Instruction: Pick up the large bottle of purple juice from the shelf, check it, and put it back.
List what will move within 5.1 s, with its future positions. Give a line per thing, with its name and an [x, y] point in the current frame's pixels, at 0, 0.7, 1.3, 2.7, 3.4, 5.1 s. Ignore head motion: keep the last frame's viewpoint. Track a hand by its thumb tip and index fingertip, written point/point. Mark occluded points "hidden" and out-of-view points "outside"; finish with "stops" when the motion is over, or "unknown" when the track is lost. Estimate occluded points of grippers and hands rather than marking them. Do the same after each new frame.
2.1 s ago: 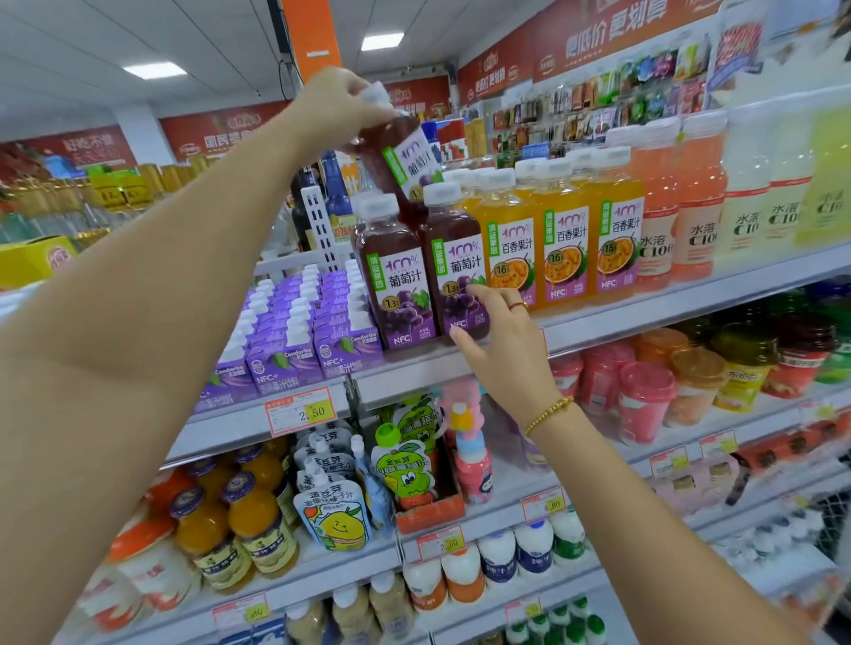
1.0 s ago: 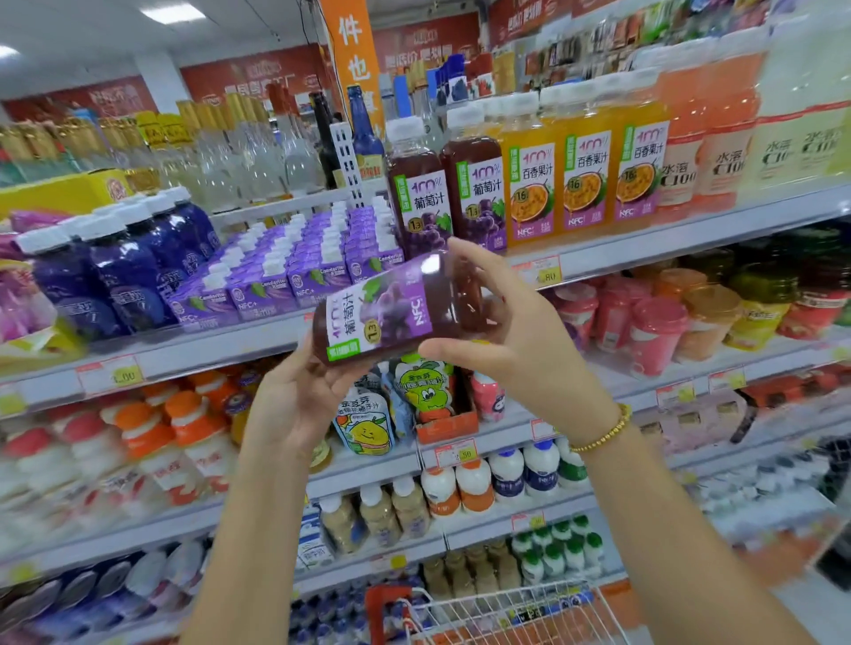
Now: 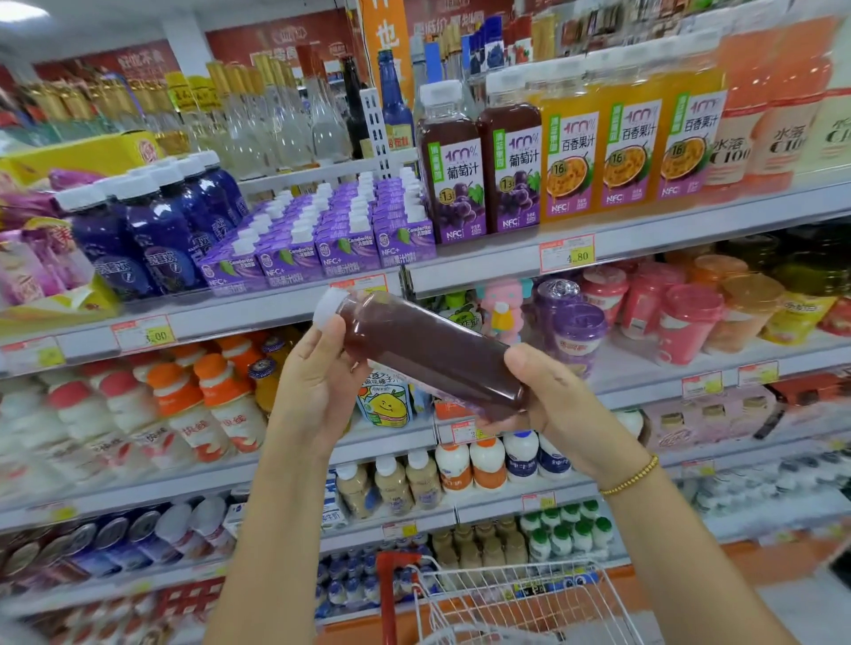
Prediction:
large purple grape juice bottle: [425, 351] [452, 334] [485, 280] [498, 68] [487, 76] hidden
white shopping cart with red handle: [512, 602] [512, 602] [512, 602] hidden hidden outside
left hand: [349, 309]/[362, 301] [383, 272]/[396, 276] [434, 200]/[432, 217] [521, 41]/[485, 39] [516, 58]/[487, 64] [427, 619]/[421, 616]
right hand: [496, 362]/[473, 364] [535, 351]/[476, 353] [545, 329]/[514, 303] [582, 232]/[584, 220] [581, 235]/[582, 221] outside

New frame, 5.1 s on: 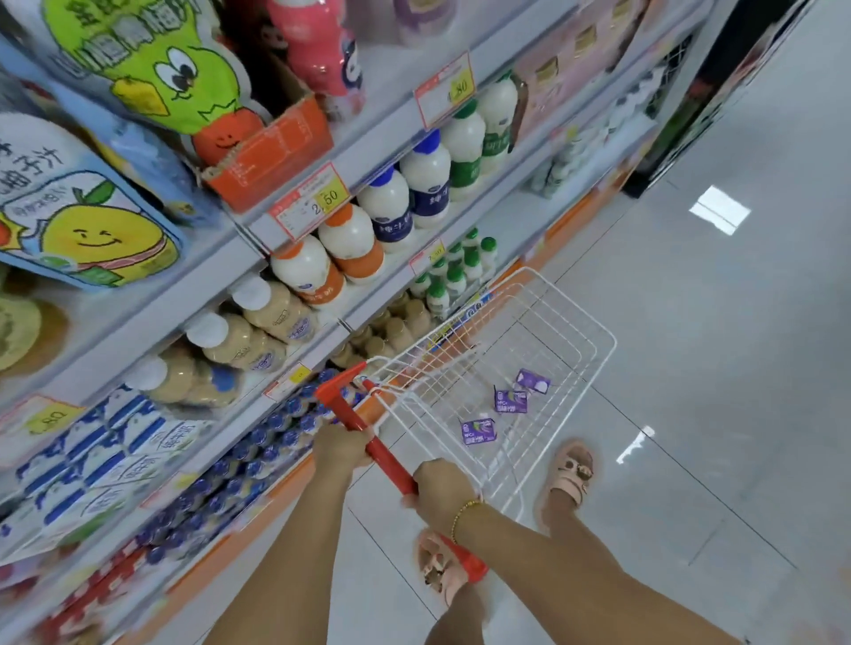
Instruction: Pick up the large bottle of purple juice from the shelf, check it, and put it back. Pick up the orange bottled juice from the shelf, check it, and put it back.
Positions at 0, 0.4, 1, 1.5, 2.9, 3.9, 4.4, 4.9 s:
white shopping cart with red handle: [479, 392] [559, 334] [665, 237] [750, 175] hidden hidden hidden hidden
left hand: [373, 436]/[366, 439] [476, 361]/[471, 356] [619, 236]/[616, 246] [646, 136]/[640, 162] unknown
right hand: [405, 493]/[422, 486] [513, 410]/[524, 404] [653, 291]/[654, 289] [748, 202]/[738, 198] unknown

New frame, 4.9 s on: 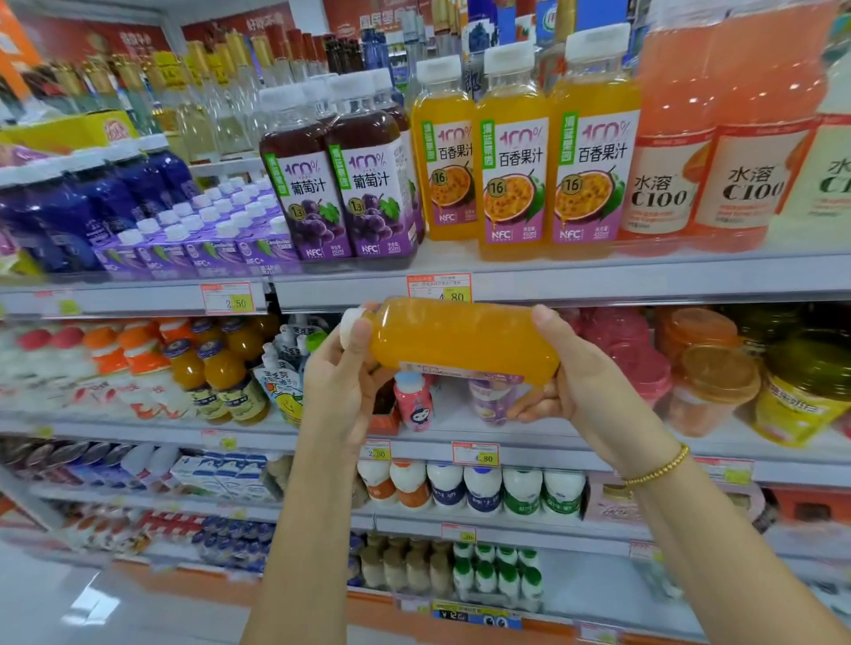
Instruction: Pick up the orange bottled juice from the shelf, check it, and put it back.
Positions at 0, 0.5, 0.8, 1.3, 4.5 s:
orange passion fruit juice bottle: [455, 340] [447, 333] [451, 303] [443, 174] [440, 169]
orange passion fruit juice bottle: [445, 153] [445, 153] [445, 153] [445, 153] [438, 314]
left hand: [362, 315]/[379, 307] [370, 324]/[402, 331] [360, 315]/[388, 312] [430, 56]/[409, 52] [344, 295]/[371, 290]
right hand: [527, 313]/[495, 329] [481, 376]/[476, 270] [481, 331]/[510, 245] [511, 227]/[506, 243] [482, 356]/[500, 266]

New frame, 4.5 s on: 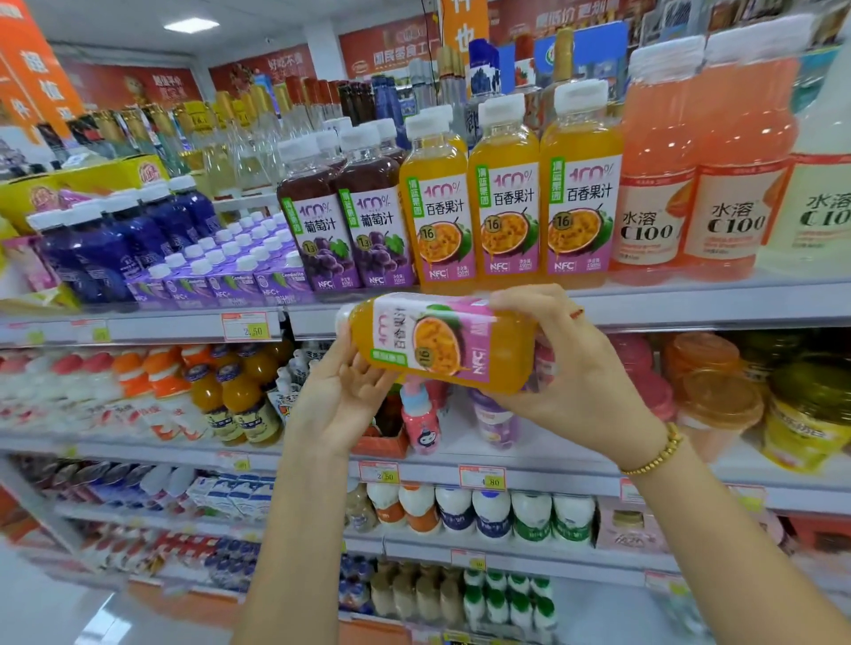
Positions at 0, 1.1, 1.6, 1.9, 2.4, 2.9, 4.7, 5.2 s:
orange passion fruit juice bottle: [439, 340] [459, 286] [440, 189] [428, 130] [410, 37] [443, 103] [445, 124] [445, 124]
orange passion fruit juice bottle: hidden hidden hidden hidden hidden hidden outside [441, 229]
left hand: [351, 324]/[377, 318] [378, 239]/[402, 251] unknown
right hand: [478, 381]/[492, 298] [514, 329]/[504, 303] [542, 233]/[496, 236] [553, 233]/[551, 207] [551, 250]/[553, 237] [547, 265]/[555, 255] [516, 203]/[531, 177] [467, 274]/[506, 139]

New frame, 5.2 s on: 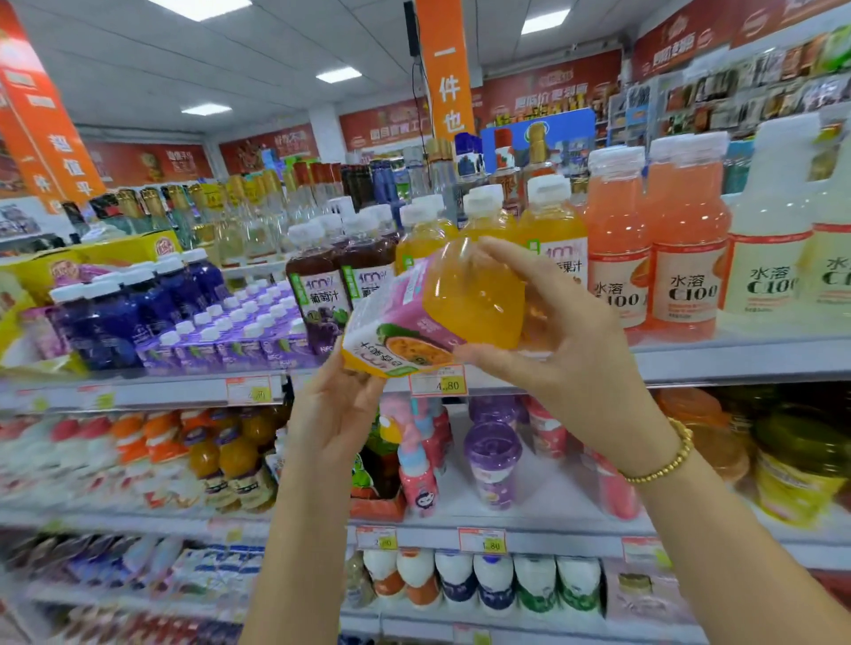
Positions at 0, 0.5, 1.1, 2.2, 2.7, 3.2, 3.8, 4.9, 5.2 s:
orange passion fruit juice bottle: [432, 309] [449, 354] [437, 359] [437, 258] [440, 81] [441, 119] [421, 193] hidden hidden
orange passion fruit juice bottle: [488, 221] [488, 221] [488, 221] [488, 221] [488, 221] [488, 221] [488, 221] [503, 252] [506, 233]
left hand: [357, 346]/[374, 326] [353, 347]/[382, 339] [356, 311]/[371, 303] [383, 158]/[385, 190] outside/[390, 45] [457, 42]/[437, 75] [428, 192]/[410, 193] [515, 211]/[488, 200] [478, 187]/[454, 153]
right hand: [455, 350]/[483, 240] [478, 395]/[470, 310] [511, 362]/[475, 349] [512, 296]/[470, 303] [538, 258]/[534, 263] [537, 288]/[542, 282] [538, 307]/[540, 298] [520, 326]/[525, 314] [521, 344]/[536, 307]

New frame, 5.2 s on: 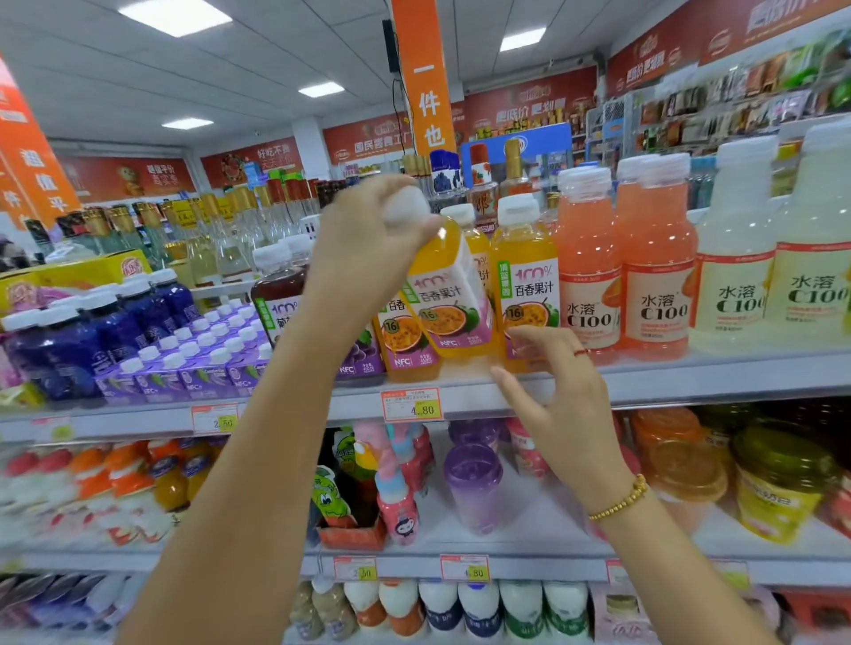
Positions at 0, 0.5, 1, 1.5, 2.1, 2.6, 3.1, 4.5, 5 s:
orange passion fruit juice bottle: [445, 279] [401, 453] [416, 509] [440, 509] [486, 453] [486, 274] [466, 285] [459, 292] [459, 292]
orange passion fruit juice bottle: [469, 239] [469, 239] [469, 239] [469, 239] [469, 239] hidden hidden [434, 152] [366, 165]
left hand: [442, 211]/[418, 176] [315, 389]/[332, 388] [329, 451]/[344, 422] [354, 466]/[380, 462] [403, 398]/[418, 387] [498, 144]/[469, 138] [486, 211]/[452, 218] [422, 96]/[402, 112] [270, 165]/[273, 174]
right hand: [493, 369]/[507, 331] [468, 491]/[447, 433] [489, 500]/[472, 490] [461, 579]/[481, 445] [564, 434]/[526, 434] [545, 354]/[547, 364] [531, 366]/[535, 363] [466, 358]/[474, 301] [459, 314]/[487, 249]

